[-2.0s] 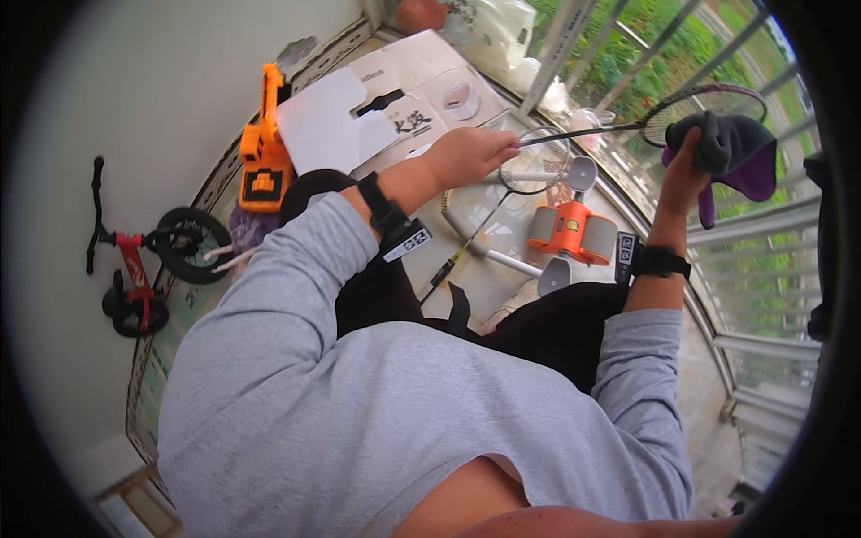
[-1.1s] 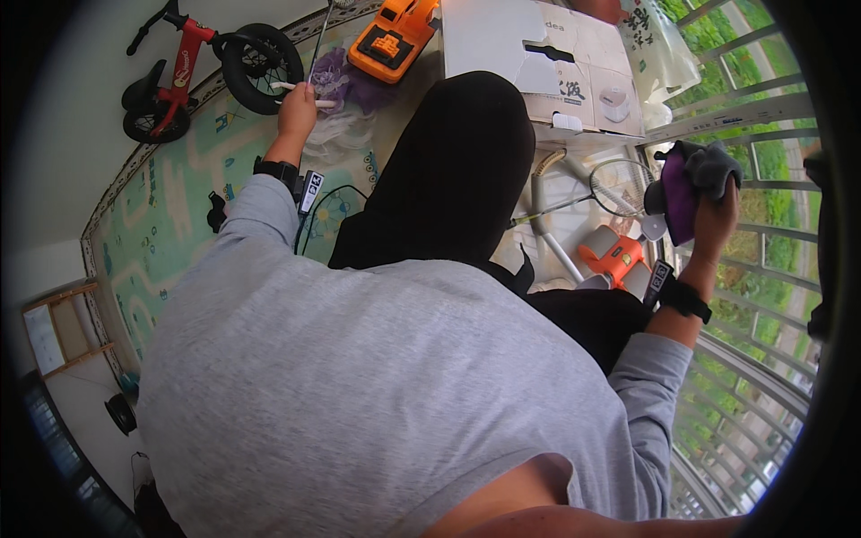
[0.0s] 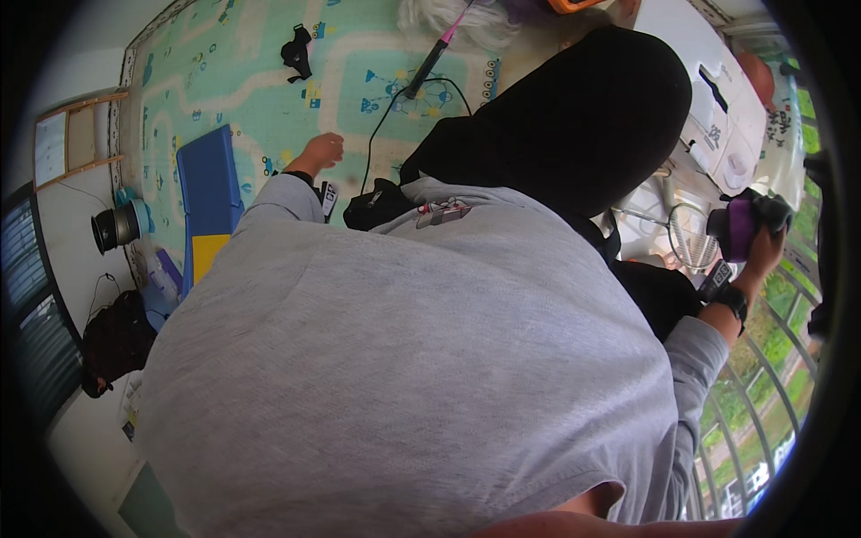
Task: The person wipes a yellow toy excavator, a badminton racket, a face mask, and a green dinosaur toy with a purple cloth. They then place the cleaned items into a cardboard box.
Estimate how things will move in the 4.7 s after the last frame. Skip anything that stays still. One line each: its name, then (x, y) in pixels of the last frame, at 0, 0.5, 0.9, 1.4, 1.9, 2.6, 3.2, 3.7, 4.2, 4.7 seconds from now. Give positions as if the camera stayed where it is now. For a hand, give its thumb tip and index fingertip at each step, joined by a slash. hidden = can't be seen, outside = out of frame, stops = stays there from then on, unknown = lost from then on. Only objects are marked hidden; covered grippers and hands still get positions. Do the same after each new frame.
purple and gray cloth: (744, 222) (737, 239) (725, 294) (733, 286) (737, 215) (726, 294) (710, 276) (711, 271) (710, 256) (706, 262)
pink knee pad with black straps: (296, 54) (296, 54) (297, 46) (310, 58) outside (761, 270) (748, 252) (751, 259) (750, 260) (752, 241)
cardboard box: (706, 121) (706, 121) (706, 121) (706, 121) (706, 121) (706, 121) (693, 94) (692, 89) (663, 64) (663, 77)
left hand: (344, 148)/(346, 142) (333, 110)/(333, 104) (320, 65)/(317, 52) (313, 62)/(304, 67) outside (673, 133)/(667, 138) (666, 113)/(663, 104) (651, 20)/outside (607, 2)/outside (625, 31)/(609, 23)
right hand: (768, 215)/(776, 206) (760, 233)/(769, 223) (752, 288)/(760, 277) (755, 278)/(768, 260) (777, 181)/(757, 170) (750, 255)/(744, 249) (730, 239)/(726, 246) (732, 242)/(730, 247) (728, 232)/(727, 233) (727, 230)/(723, 238)

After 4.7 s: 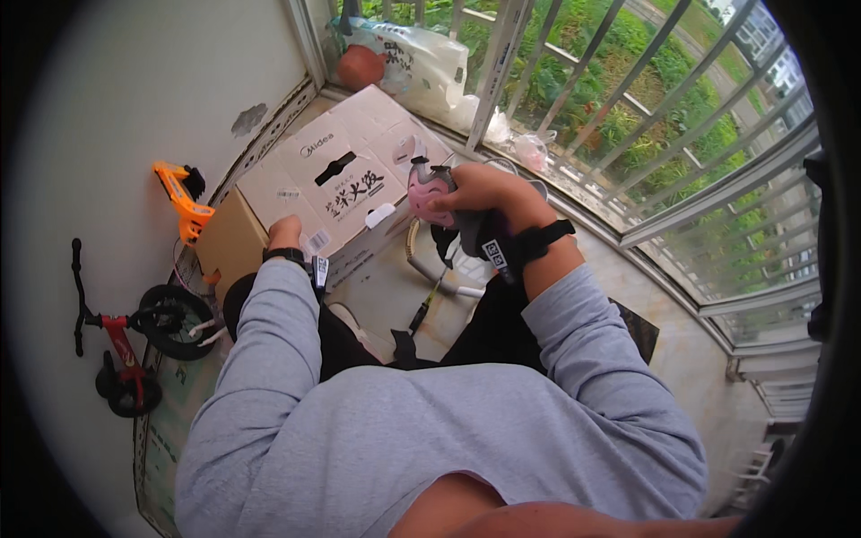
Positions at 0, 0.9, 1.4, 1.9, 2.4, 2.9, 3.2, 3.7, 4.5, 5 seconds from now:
purple and gray cloth: (471, 231) (488, 241) (492, 244) (483, 261) (480, 269) (475, 260) (538, 226) (529, 227) (496, 233) (516, 209)
pink knee pad with black straps: (430, 194) (432, 209) (437, 211) (438, 228) (431, 241) (433, 236) (441, 241) (438, 245) (451, 206) (469, 169)
cardboard box: (339, 191) (326, 197) (325, 187) (323, 178) (338, 156) (333, 165) (337, 153) (340, 149) (330, 170) (326, 171)
left hand: (291, 220)/(286, 226) (208, 161)/(207, 159) (253, 147)/(259, 149) (355, 171)/(365, 180) (456, 127)/(444, 113) (416, 119)/(413, 102) (442, 127)/(429, 102) (451, 154)/(443, 131) (392, 220)/(384, 218) unknown
right hand: (436, 209)/(456, 199) (437, 222)/(457, 210) (441, 226)/(472, 217) (446, 244)/(470, 238) (442, 255)/(464, 243) (440, 248)/(455, 234) (451, 254)/(466, 241) (447, 258)/(460, 245) (455, 218)/(466, 201) (467, 180)/(479, 163)

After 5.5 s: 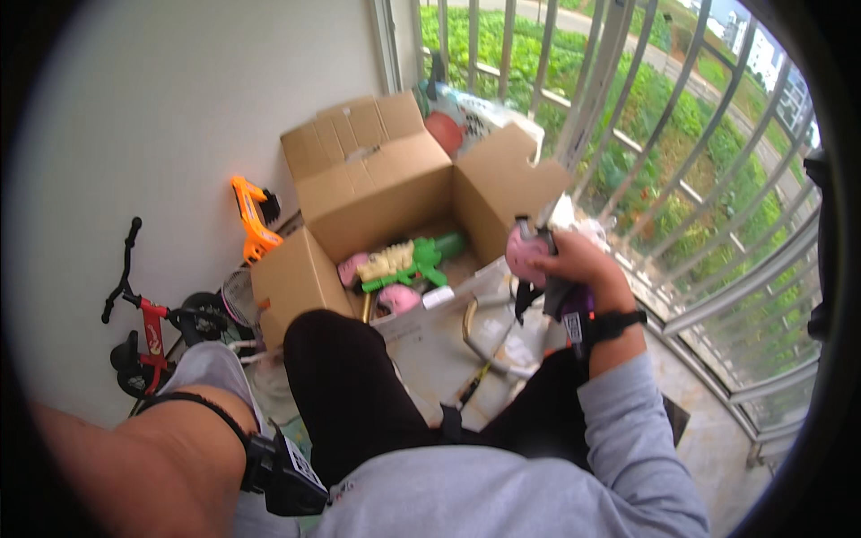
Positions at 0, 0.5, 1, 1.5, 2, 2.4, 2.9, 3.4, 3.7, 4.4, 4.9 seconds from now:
purple and gray cloth: (565, 295) (563, 290) (509, 294) (509, 293) (512, 217) (476, 233) (514, 242) (522, 259) (542, 221) (496, 239) (528, 247)
pink knee pad with black straps: (530, 253) (527, 246) (485, 230) (483, 247) (466, 236) (471, 270) (486, 245) (469, 233) (447, 216) (466, 227) (442, 236)
right hand: (534, 264)/(541, 248) (532, 261)/(542, 248) (491, 233)/(494, 236) (490, 242)/(489, 247) (533, 213)/(526, 192) (483, 241)/(485, 222) (518, 209)/(506, 217) (529, 212)/(514, 219) (580, 195)/(562, 186) (481, 256)/(502, 203) (522, 223)/(525, 207)

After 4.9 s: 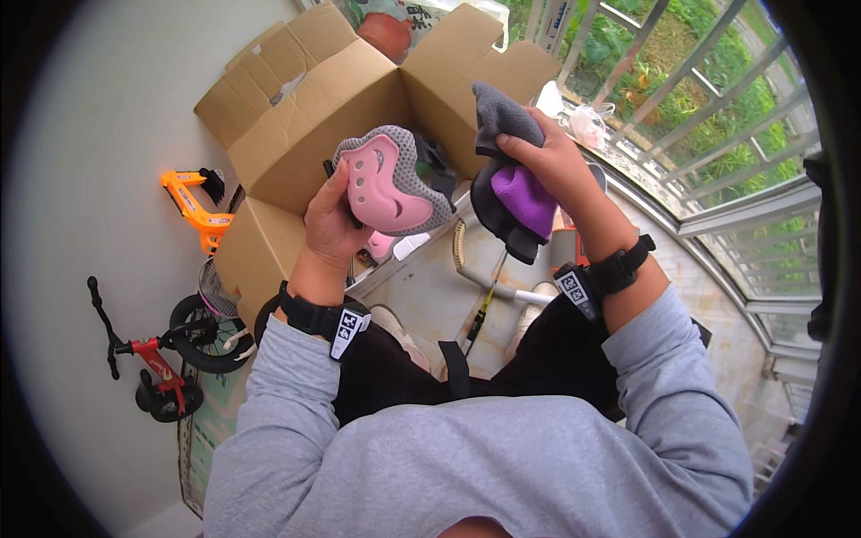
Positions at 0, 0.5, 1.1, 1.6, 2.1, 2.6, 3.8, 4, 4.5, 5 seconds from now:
purple and gray cloth: (513, 171) (467, 193) (456, 208) (431, 212) (494, 231) (462, 196) (462, 182) (495, 195) (459, 230) (461, 227)
pink knee pad with black straps: (389, 182) (405, 197) (500, 163) (471, 214) (456, 204) (443, 252) (468, 228) (460, 210) (462, 199) (459, 206)
left hand: (336, 162)/(372, 145) (358, 162)/(401, 151) (397, 184)/(397, 159) (446, 224)/(445, 173) (388, 183)/(403, 180) (391, 170)/(416, 175) (448, 234)/(457, 200) (435, 202)/(426, 189) (417, 183)/(425, 173) (424, 193)/(437, 174)
right hand: (498, 140)/(498, 114) (458, 162)/(454, 140) (483, 145)/(469, 165) (451, 177)/(462, 198) (496, 135)/(486, 163) (480, 162)/(484, 149) (579, 104)/(562, 86) (598, 100)/(561, 78) (485, 168)/(473, 143) (453, 195)/(453, 183)

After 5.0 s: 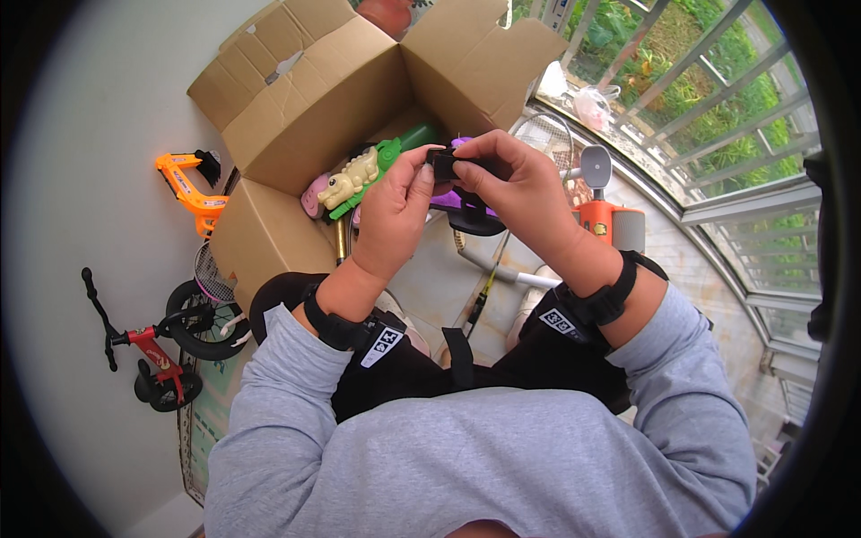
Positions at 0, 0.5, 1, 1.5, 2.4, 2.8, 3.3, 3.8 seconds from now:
purple and gray cloth: (468, 204) (466, 203) (468, 207) (462, 158) (437, 193) (458, 168) (481, 195) (474, 159)
pink knee pad with black straps: (465, 183) (465, 185) (469, 188) (460, 211) (463, 204) (458, 201) (441, 190) (439, 198)
left hand: (429, 169)/(442, 149) (439, 182)/(439, 149) (438, 182)/(446, 158) (441, 191)/(436, 172) (401, 159)/(406, 156) (375, 146)/(392, 150) (363, 145)/(385, 140) (405, 158)/(402, 153)
right hand: (460, 170)/(460, 158) (462, 171)/(469, 163) (462, 175)/(468, 168) (456, 180)/(458, 173) (457, 193)/(456, 152) (471, 188)/(464, 141) (460, 195)/(458, 163) (454, 187)/(447, 181)

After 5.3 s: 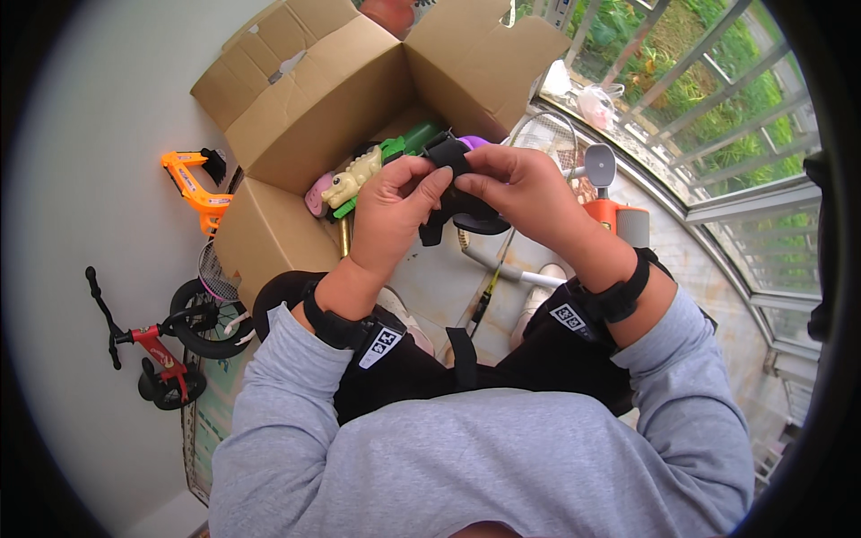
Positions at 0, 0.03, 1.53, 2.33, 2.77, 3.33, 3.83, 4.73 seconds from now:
purple and gray cloth: (474, 151) (476, 151) (478, 202) (440, 169) (474, 179) (479, 203) (479, 196) (482, 190)
pink knee pad with black straps: (452, 192) (452, 192) (430, 159) (460, 220) (460, 217) (468, 241) (446, 271) (439, 252)
left hand: (438, 170)/(439, 183) (438, 171)/(439, 185) (389, 139)/(392, 131) (445, 180)/(434, 144) (435, 171)/(450, 169) (447, 188)/(466, 176) (456, 186)/(466, 205) (412, 178)/(440, 202)
right hand: (463, 180)/(460, 168) (465, 177)/(462, 166) (458, 224)/(447, 191) (483, 153)/(465, 140) (487, 155)/(480, 113) (471, 179)/(462, 154) (477, 163)/(471, 156) (507, 114)/(486, 128)

